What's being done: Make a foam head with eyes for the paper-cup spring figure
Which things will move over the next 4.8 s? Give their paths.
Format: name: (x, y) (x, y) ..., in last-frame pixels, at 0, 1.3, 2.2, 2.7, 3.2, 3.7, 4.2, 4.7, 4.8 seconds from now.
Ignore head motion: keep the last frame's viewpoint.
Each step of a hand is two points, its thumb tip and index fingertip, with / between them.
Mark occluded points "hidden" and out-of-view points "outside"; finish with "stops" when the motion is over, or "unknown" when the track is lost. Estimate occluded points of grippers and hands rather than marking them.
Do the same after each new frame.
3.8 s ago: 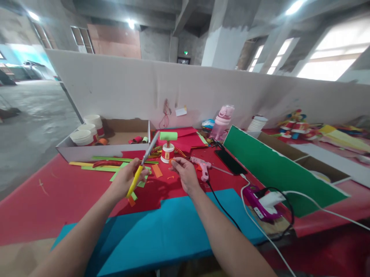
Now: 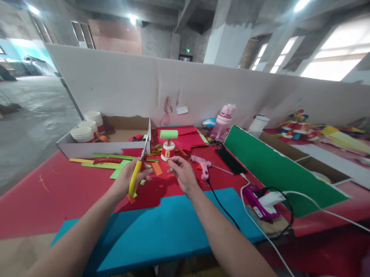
scissors with yellow and red handles: (142, 159) (141, 160) (154, 171) stops
small rounded orange foam piece: (168, 162) (156, 169) (177, 156) (176, 156) hidden hidden hidden hidden hidden
left hand: (155, 169)/(147, 169) (157, 173)/(150, 170) (150, 178)/(148, 174) stops
right hand: (169, 162)/(170, 161) (157, 172)/(160, 172) (176, 157)/(178, 158) (176, 158)/(179, 156) (172, 161)/(176, 159) stops

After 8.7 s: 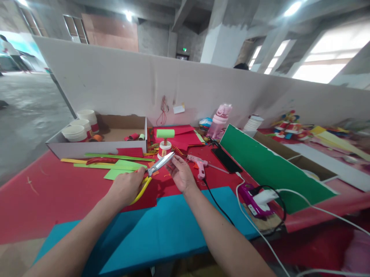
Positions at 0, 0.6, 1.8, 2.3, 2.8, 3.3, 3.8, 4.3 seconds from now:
scissors with yellow and red handles: (150, 172) (146, 168) (137, 157) (136, 157) (140, 159) (141, 158) (142, 159) (144, 168)
small rounded orange foam piece: hidden (170, 158) (155, 164) (153, 166) (155, 169) (158, 167) (155, 166) (168, 156)
left hand: (144, 179)/(143, 175) (138, 176)/(138, 172) (153, 163)/(149, 164) (153, 165)/(147, 165) (157, 168)/(150, 167) (158, 167)/(151, 166) (156, 167)/(150, 167) (142, 173)/(137, 170)
right hand: (172, 158)/(173, 156) (171, 157)/(172, 156) (157, 165)/(158, 167) (165, 159)/(159, 166) (158, 166)/(157, 170) (160, 163)/(159, 167) (157, 166)/(157, 168) (169, 158)/(169, 159)

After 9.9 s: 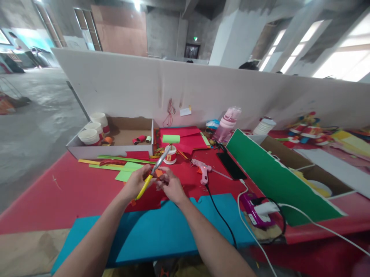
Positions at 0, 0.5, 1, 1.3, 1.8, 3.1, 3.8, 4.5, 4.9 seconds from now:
scissors with yellow and red handles: (153, 171) (144, 163) (145, 165) (146, 165) (143, 162) (159, 175) stops
left hand: (157, 180)/(153, 177) (158, 174)/(151, 171) (162, 175)/(155, 173) (162, 174)/(155, 172) (158, 172)/(152, 171) (156, 180)/(153, 178) stops
right hand: (157, 181)/(157, 169) (159, 176)/(161, 168) (162, 171)/(163, 171) (163, 171)/(163, 170) (162, 172)/(163, 173) (179, 164)/(181, 164) stops

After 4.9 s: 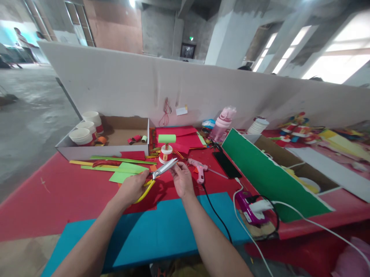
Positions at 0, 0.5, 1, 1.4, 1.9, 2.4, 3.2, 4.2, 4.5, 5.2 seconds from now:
scissors with yellow and red handles: (154, 175) (154, 175) (152, 173) (135, 162) (73, 187) (92, 185) stops
small rounded orange foam piece: hidden hidden (173, 163) (166, 170) (162, 179) stops
left hand: (152, 181)/(149, 178) (151, 181)/(149, 177) (148, 179)/(146, 176) (134, 169)/(129, 167) (68, 196)/(60, 199) (80, 190)/(84, 182) (149, 189)/(158, 190) (148, 187)/(155, 189) (147, 188)/(155, 189) (150, 184)/(158, 186)
right hand: (175, 164)/(177, 165) (175, 164)/(177, 165) (175, 164)/(176, 165) (165, 170)/(166, 171) (164, 180)/(162, 178) (164, 180)/(163, 178) (166, 180)/(163, 180) (167, 182)/(163, 180) (166, 184)/(164, 182) (173, 172)/(169, 175)

